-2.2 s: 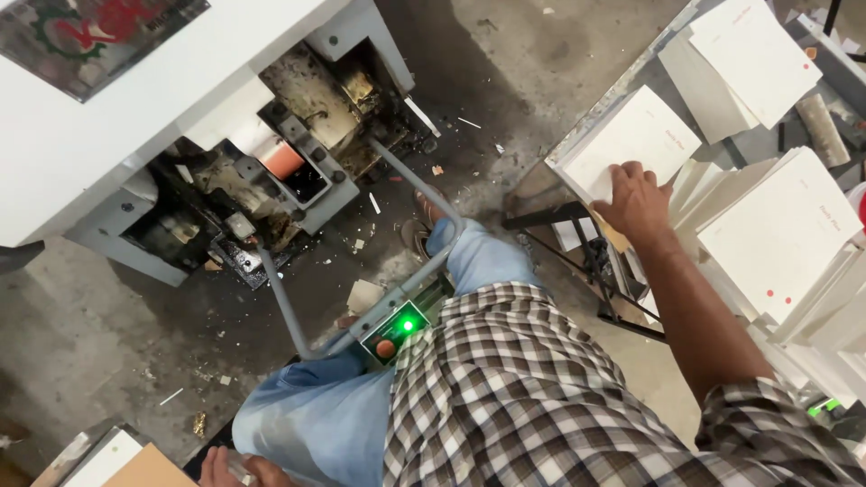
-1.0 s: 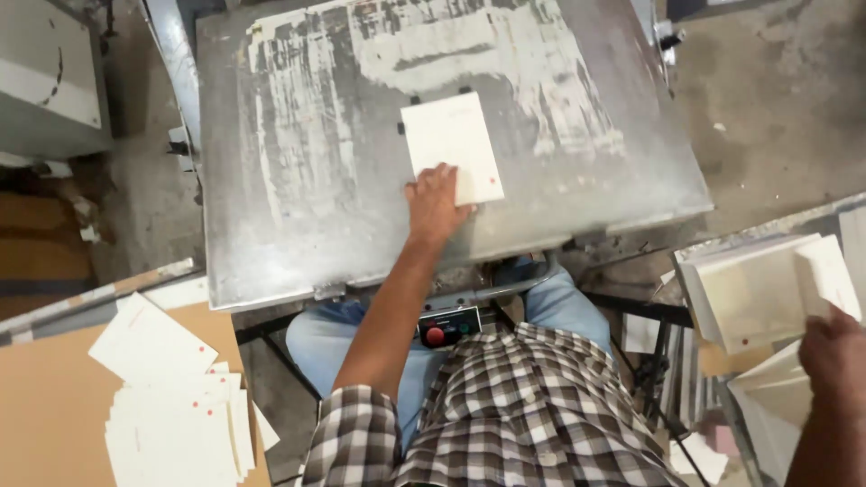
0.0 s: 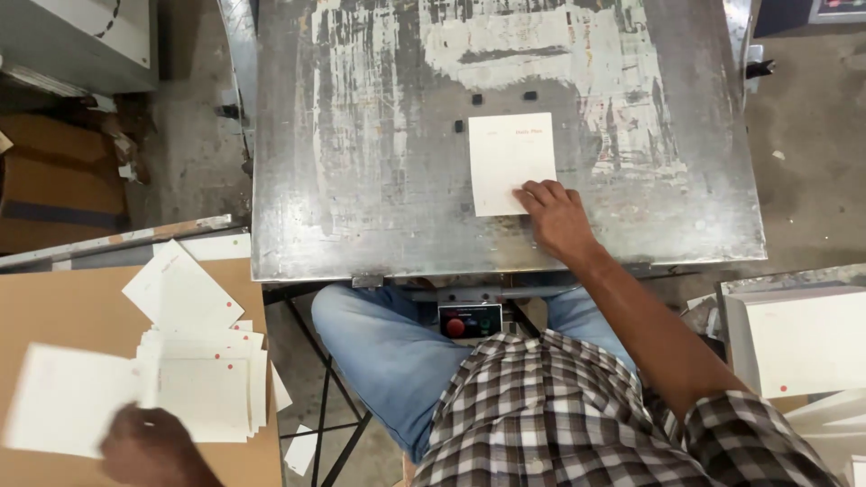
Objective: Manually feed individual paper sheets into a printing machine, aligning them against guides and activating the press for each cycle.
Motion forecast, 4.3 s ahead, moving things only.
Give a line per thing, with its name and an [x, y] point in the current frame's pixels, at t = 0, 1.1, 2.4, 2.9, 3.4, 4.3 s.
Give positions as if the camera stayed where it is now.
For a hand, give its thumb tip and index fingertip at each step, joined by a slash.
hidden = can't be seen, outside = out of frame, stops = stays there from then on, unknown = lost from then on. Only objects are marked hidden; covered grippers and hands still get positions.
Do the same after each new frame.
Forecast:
white printed paper sheet: [74, 399] [200, 393] stops
white printed paper sheet: [511, 164] [492, 169] hidden hidden [570, 68] [387, 190]
white printed paper sheet: [809, 345] [809, 345] [809, 345] [834, 343] [854, 340] [570, 174]
left hand: [142, 426]/[144, 411] [332, 414]/[319, 399] unknown
right hand: [542, 217]/[521, 192] [488, 212]/[497, 173] [750, 361]/[798, 345] [761, 367]/[787, 345] [788, 372]/[795, 352] [599, 230]/[581, 201]

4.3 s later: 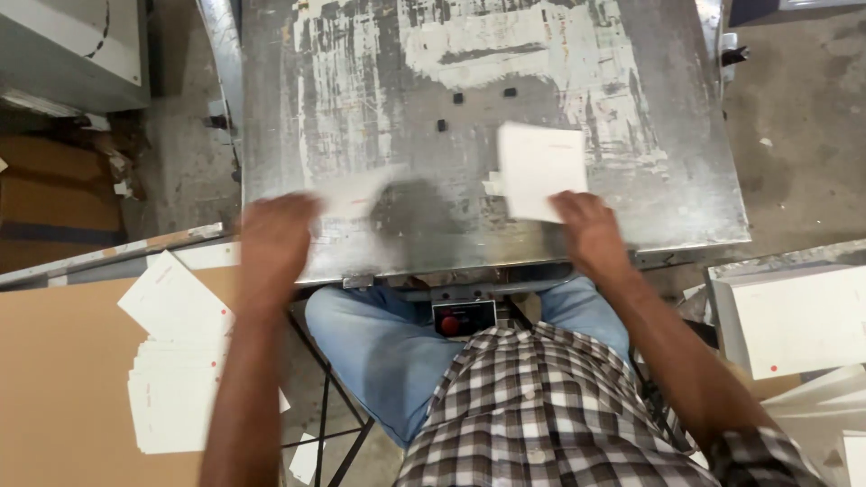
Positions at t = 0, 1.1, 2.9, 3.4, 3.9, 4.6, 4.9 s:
white printed paper sheet: [355, 193] [179, 415] hidden hidden [185, 405] stops
white printed paper sheet: [544, 172] [482, 160] hidden hidden [512, 149] [363, 208] [97, 380]
white printed paper sheet: [801, 322] [801, 322] [849, 329] [857, 329] outside [547, 177] [501, 156]
left hand: [304, 224]/[314, 206] [259, 411]/[241, 404] [310, 324]/[305, 317] [399, 274]/[404, 255] [511, 214]/[498, 172] [304, 234]/[311, 219] [124, 433]/[132, 428]
right hand: [574, 225]/[554, 198] [508, 210]/[491, 189] [747, 353]/[782, 331] [761, 359]/[783, 335] [844, 352]/[841, 342] [578, 228]/[556, 201] [530, 207]/[510, 187]

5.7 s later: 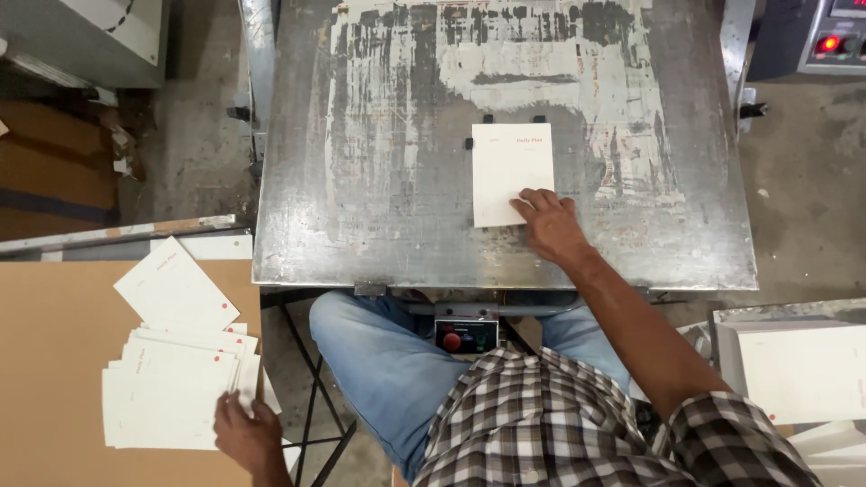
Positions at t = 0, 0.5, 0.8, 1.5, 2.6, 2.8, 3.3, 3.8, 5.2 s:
white printed paper sheet: [173, 396] [186, 410] [186, 410] [186, 410] [186, 410] [186, 410] [186, 410] [186, 410] hidden
white printed paper sheet: [513, 174] [507, 175] [533, 77] hidden [587, 106] [538, 170] [524, 193] [48, 344] [174, 436]
white printed paper sheet: [805, 375] [805, 375] [805, 375] [805, 375] [832, 402] [841, 389] [795, 245] [532, 202] [523, 178]
left hand: [251, 403]/[234, 394] [331, 414]/[321, 397] [308, 403]/[297, 388] [303, 332]/[299, 320] [539, 231]/[546, 215] [530, 233]/[527, 196] [489, 210]/[496, 204] [64, 410]/[86, 409] [229, 414]/[209, 410]
right hand: [534, 222]/[518, 201] [511, 230]/[509, 186] [538, 107]/[555, 66] [727, 377]/[778, 361] [778, 426]/[780, 407] [806, 422]/[796, 414] [803, 297]/[800, 288] [550, 260]/[537, 233] [515, 234]/[525, 191]

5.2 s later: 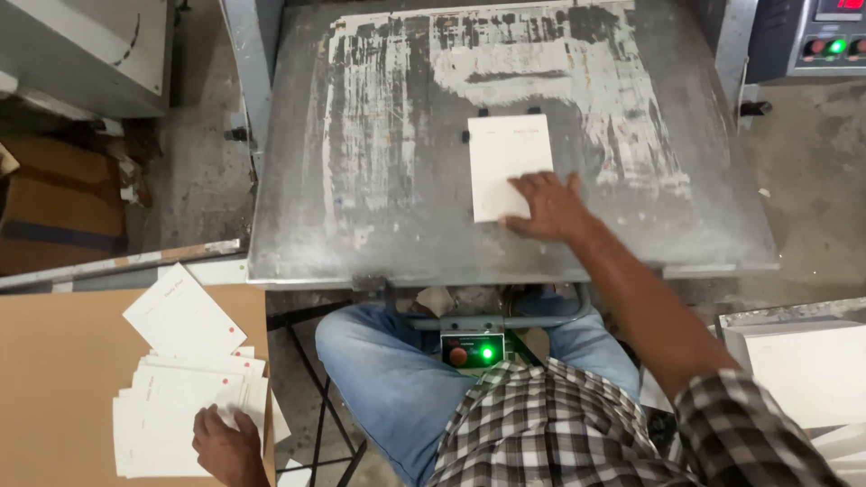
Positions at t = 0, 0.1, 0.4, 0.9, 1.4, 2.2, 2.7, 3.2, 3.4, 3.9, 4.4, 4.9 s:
white printed paper sheet: [511, 166] [508, 130] hidden hidden hidden [550, 176] [524, 196] [119, 366] [167, 413] [186, 409] stops
white printed paper sheet: [809, 379] [809, 379] [809, 379] [809, 379] [852, 364] outside [731, 177] [515, 182] [506, 177] [514, 173] [507, 176] [557, 22]
left hand: [237, 411]/[218, 408] [245, 412]/[221, 408] [265, 368]/[248, 358] [306, 315]/[296, 303] [360, 301]/[357, 283] [522, 233]/[518, 196] [468, 214]/[483, 202] [136, 416]/[144, 406] [191, 445]/[194, 436] [240, 418]/[211, 408] [297, 422]/[283, 408] [301, 352]/[293, 335]
right hand: [506, 220]/[514, 179] [501, 160]/[512, 125] [532, 128]/[545, 91] [720, 347]/[759, 332] [755, 382]/[779, 365] [819, 402]/[818, 392] [736, 261]/[736, 240] [542, 234]/[523, 211] [534, 227]/[516, 205] [538, 227]/[519, 203] [494, 202]/[507, 170] [584, 153]/[598, 125]

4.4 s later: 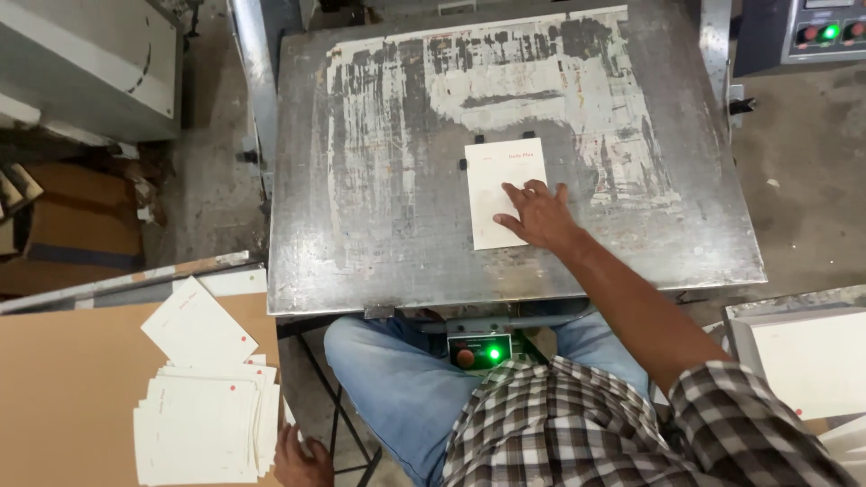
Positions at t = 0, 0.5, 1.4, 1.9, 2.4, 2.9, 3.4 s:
white printed paper sheet: [507, 192] [547, 48] hidden hidden [509, 186] [489, 212] [107, 393]
white printed paper sheet: [812, 368] [812, 368] [855, 378] [837, 376] [857, 375] [675, 185] [505, 194]
left hand: [307, 437]/[293, 423] [311, 366]/[303, 349] [352, 333]/[354, 319] [417, 291]/[425, 274] [511, 243]/[508, 208] [451, 227]/[466, 216] [128, 439]/[132, 433]
right hand: [497, 218]/[509, 187] [579, 169]/[592, 142] [759, 400]/[787, 380] [758, 404]/[781, 385] [815, 407]/[810, 398] [696, 260]/[686, 242] [531, 247]/[513, 225]

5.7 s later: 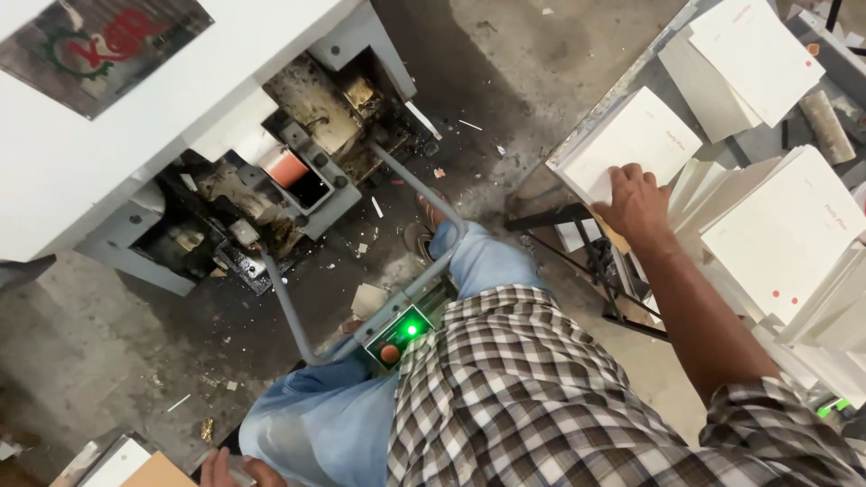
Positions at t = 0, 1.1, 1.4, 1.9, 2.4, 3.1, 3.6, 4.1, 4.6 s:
white printed paper sheet: hidden [240, 162] [287, 203] [126, 388] outside outside outside hidden hidden
white printed paper sheet: [632, 147] [654, 140] [666, 105] [338, 195] [284, 209] [290, 199] [291, 207] hidden hidden
left hand: [242, 459]/[223, 455] [309, 226]/[283, 208] [334, 248]/[329, 233] [101, 432]/[94, 408] outside outside outside outside [248, 452]/[237, 444]
right hand: [592, 211]/[615, 171] [645, 184]/[641, 174] [672, 131]/[672, 119] [403, 222]/[367, 206] [349, 228]/[317, 222] [349, 220]/[324, 215] [303, 237]/[301, 200] [396, 199]/[392, 179] [602, 219]/[625, 178]

